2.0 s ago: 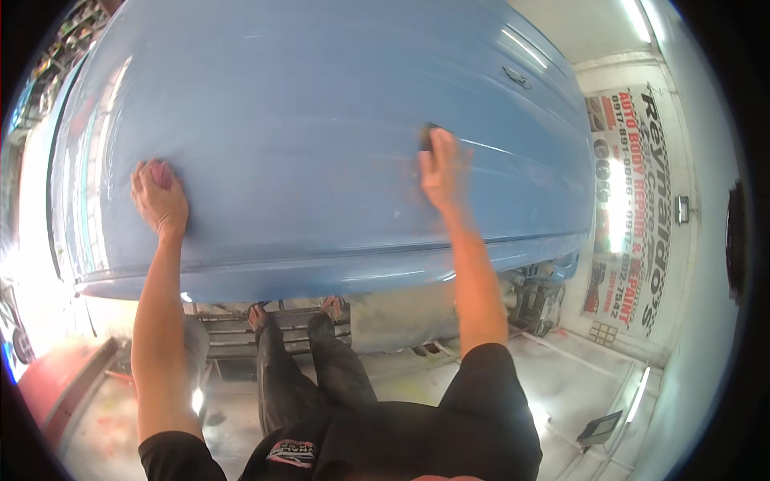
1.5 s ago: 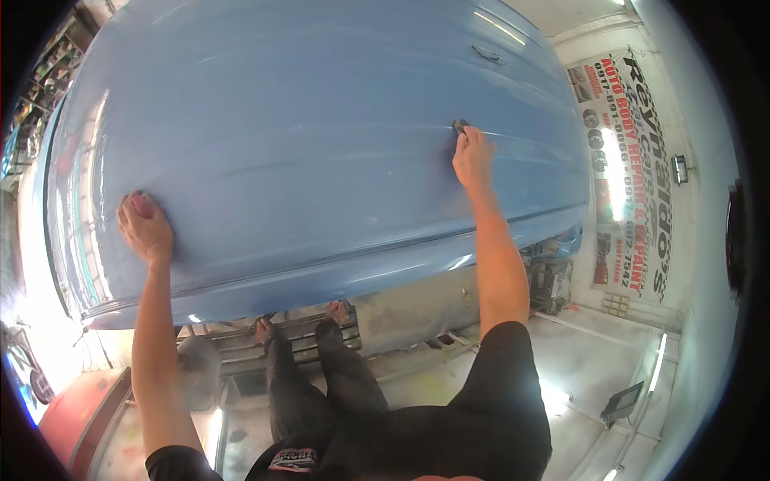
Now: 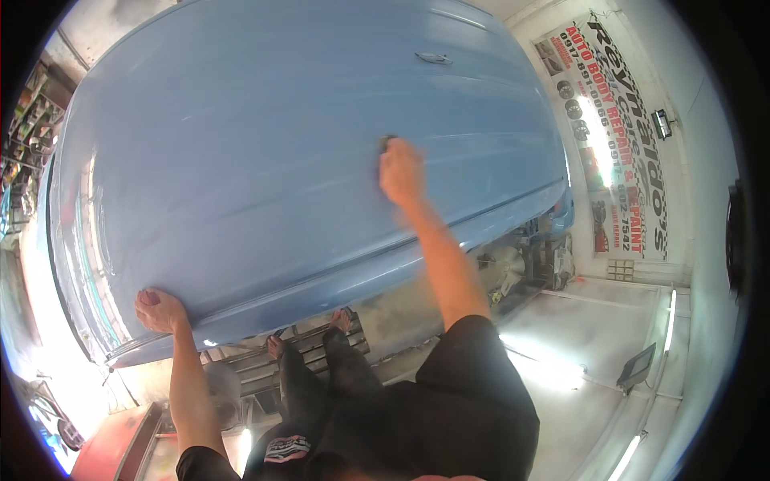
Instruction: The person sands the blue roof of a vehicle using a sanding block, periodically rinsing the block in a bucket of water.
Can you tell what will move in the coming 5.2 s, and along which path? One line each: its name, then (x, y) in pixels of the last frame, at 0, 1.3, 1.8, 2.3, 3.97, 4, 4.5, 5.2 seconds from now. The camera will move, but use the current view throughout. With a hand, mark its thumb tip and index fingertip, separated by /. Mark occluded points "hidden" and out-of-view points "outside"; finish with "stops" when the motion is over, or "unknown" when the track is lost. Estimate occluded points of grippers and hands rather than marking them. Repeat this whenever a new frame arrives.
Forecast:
dark sandpaper-wrapped sanding block: (389, 148) (395, 134) (421, 135) (429, 132) (186, 183) (200, 178) (196, 174) (301, 121)
pink cloth: (149, 298) (169, 287) (165, 290) (162, 288) (167, 293) (165, 296) (168, 289) (161, 296)
left hand: (150, 287)/(139, 293) (168, 279)/(156, 280) (163, 281)/(154, 283) (164, 282)/(155, 285) (166, 286)/(154, 287) (165, 289)/(153, 289) (170, 284)/(157, 284) (161, 289)/(152, 289)
right hand: (388, 153)/(392, 144) (361, 137)/(371, 125) (406, 141)/(410, 130) (421, 135)/(433, 127) (200, 197)/(189, 183) (211, 195)/(198, 182) (202, 192)/(192, 171) (296, 134)/(302, 118)

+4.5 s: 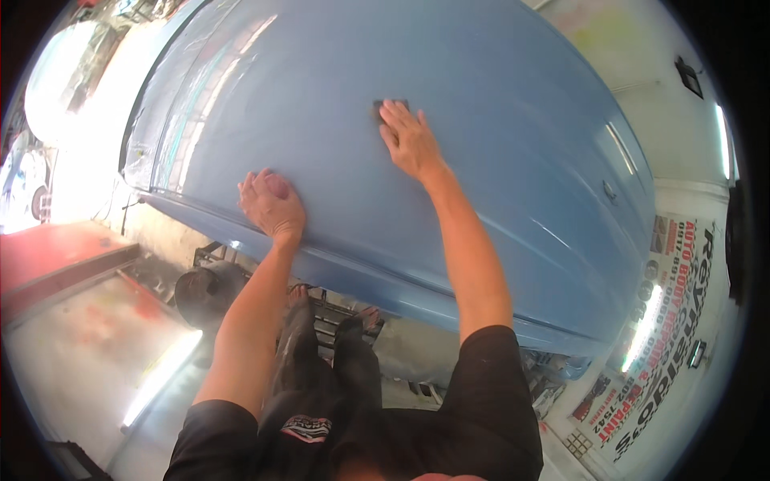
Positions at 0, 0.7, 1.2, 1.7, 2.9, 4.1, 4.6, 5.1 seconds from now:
dark sandpaper-wrapped sanding block: (390, 113) (502, 152) (562, 200) (545, 211) (582, 242) (550, 187) (548, 180) (491, 141)
pink cloth: (276, 185) (261, 184) (265, 180) (254, 178) (256, 176) (253, 180) (273, 184) (274, 189)
left hand: (281, 181)/(268, 172) (267, 179)/(256, 171) (274, 176)/(261, 169) (263, 173)/(252, 168) (262, 170)/(250, 166) (263, 175)/(251, 170) (279, 179)/(269, 171) (279, 184)/(268, 173)
right hand: (383, 132)/(388, 107) (492, 157)/(504, 150) (556, 206)/(566, 197) (540, 217)/(545, 209) (571, 229)/(574, 226) (542, 190)/(551, 180) (540, 187)/(544, 171) (495, 158)/(494, 139)

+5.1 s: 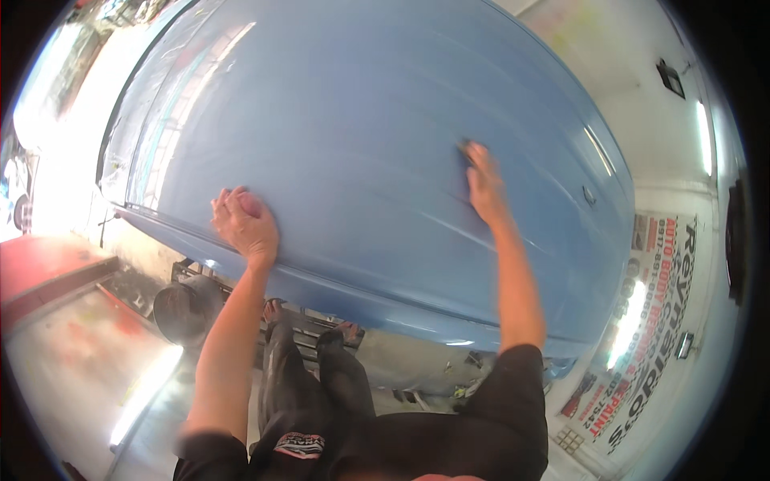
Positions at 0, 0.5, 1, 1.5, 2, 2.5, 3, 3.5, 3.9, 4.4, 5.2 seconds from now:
dark sandpaper-wrapped sanding block: (469, 153) (385, 118) (392, 133) (507, 181) (567, 239) (548, 238) (514, 231) (396, 136) (377, 138) (350, 134) (496, 171)
pink cloth: (248, 204) (249, 208) (242, 201) (217, 199) (225, 194) (227, 191) (223, 193) (240, 196) (260, 201) (261, 198) (248, 203)
left hand: (252, 200)/(242, 188) (250, 201)/(239, 192) (246, 195)/(237, 188) (224, 192)/(211, 186) (234, 186)/(222, 181) (237, 187)/(224, 183) (232, 186)/(220, 183) (247, 189)/(238, 183) (263, 193)/(251, 184) (266, 194)/(253, 184) (254, 195)/(243, 184)
right hand: (473, 170)/(472, 151) (387, 134)/(384, 110) (402, 148)/(407, 129) (503, 187)/(512, 180) (558, 232)/(562, 227) (544, 238)/(548, 233) (539, 249)/(548, 242) (377, 155)/(386, 128) (367, 154)/(364, 134) (345, 148)/(338, 131) (483, 175)/(500, 163)

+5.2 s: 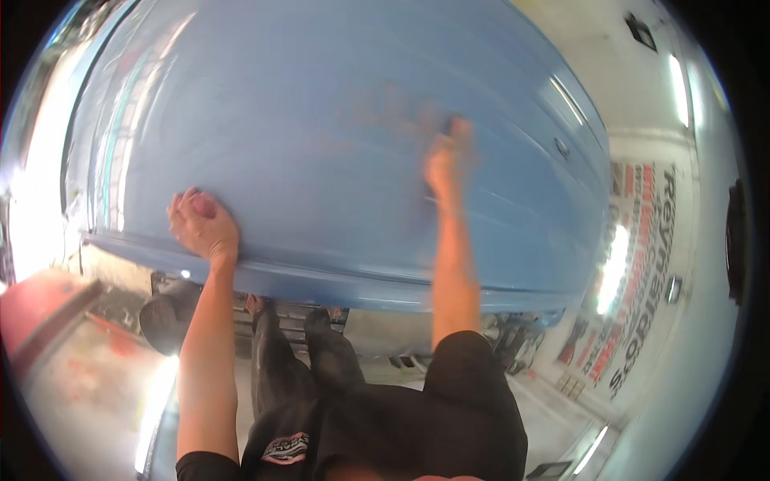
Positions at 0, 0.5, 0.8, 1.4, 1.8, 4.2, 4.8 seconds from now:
dark sandpaper-wrapped sanding block: (454, 127) (526, 193) (533, 209) (344, 172) (289, 177) hidden (343, 163)
pink cloth: (202, 206) (187, 200) (189, 200) (198, 192) (246, 203) hidden (160, 336)
left hand: (206, 196)/(193, 188) (193, 191)/(180, 188) (196, 191)/(184, 187) (199, 185)/(191, 181) (260, 190)/(247, 179) (204, 292)/(202, 288) (145, 344)/(152, 324)
right hand: (440, 134)/(457, 120) (496, 183)/(505, 173) (526, 216)/(533, 209) (338, 176)/(332, 160) (307, 178)/(299, 173) (450, 118)/(444, 109) (357, 178)/(363, 153)

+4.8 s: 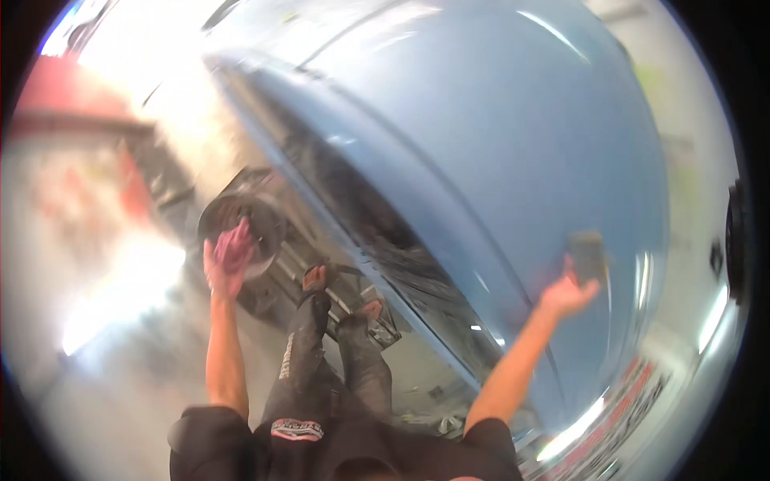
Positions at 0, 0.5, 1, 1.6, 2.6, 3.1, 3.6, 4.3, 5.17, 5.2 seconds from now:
dark sandpaper-wrapped sanding block: (586, 259) (594, 354) (570, 346) (571, 352) (606, 241) (619, 260) (624, 254) (581, 133) (583, 183) (593, 202)
pink cloth: (236, 247) (499, 229) (620, 248) (620, 299) (607, 252) (516, 141) (525, 150) (517, 148) (511, 144) (511, 144)
left hand: (207, 240)/(235, 225) (495, 256)/(501, 216) (604, 273)/(615, 262) (609, 317)/(620, 302) (607, 252)/(609, 251) (520, 153)/(517, 122) (531, 164)/(526, 129) (523, 161)/(518, 127) stops
right hand: (596, 280)/(599, 262) (576, 355)/(588, 355) (560, 340)/(575, 337) (560, 349)/(577, 345) (589, 231)/(605, 227) (606, 246)/(619, 244) (615, 245)/(624, 242) (566, 139)/(577, 121) (572, 190)/(585, 171) (576, 208)/(590, 191)

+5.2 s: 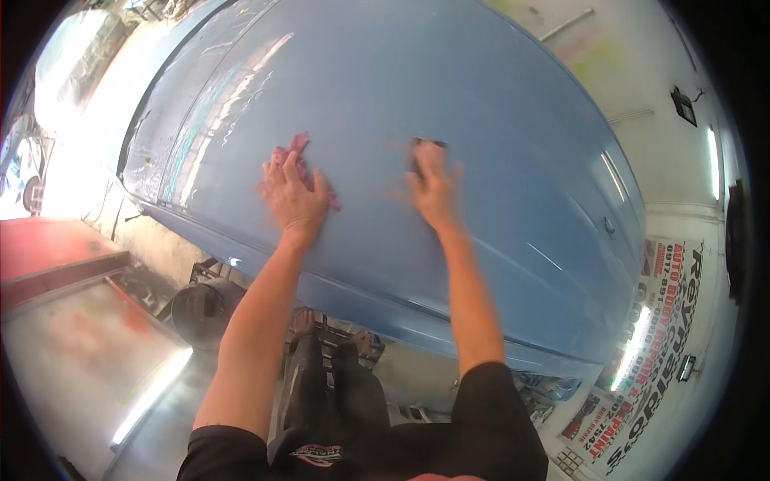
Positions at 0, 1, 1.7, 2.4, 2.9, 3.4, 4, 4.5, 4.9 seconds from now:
dark sandpaper-wrapped sanding block: (428, 155) (366, 117) (425, 127) (480, 161) (581, 231) (553, 194) (602, 256) (578, 218) (570, 206)
pink cloth: (301, 168) (316, 163) (305, 162) (362, 156) (456, 162) (435, 152) (440, 151) (436, 151) (445, 155)
left hand: (318, 172)/(293, 152) (348, 176)/(313, 144) (327, 172)/(302, 146) (380, 168)/(371, 144) (459, 178)/(459, 153) (437, 170)/(439, 144) (439, 172)/(444, 148) (435, 172)/(438, 146) (444, 174)/(447, 148)
right hand: (412, 173)/(419, 147) (344, 132)/(355, 107) (399, 134)/(419, 115) (469, 169)/(483, 153) (573, 224)/(582, 223) (540, 195)/(556, 189) (597, 244)/(595, 241) (570, 215)/(580, 212) (564, 203)/(564, 198)

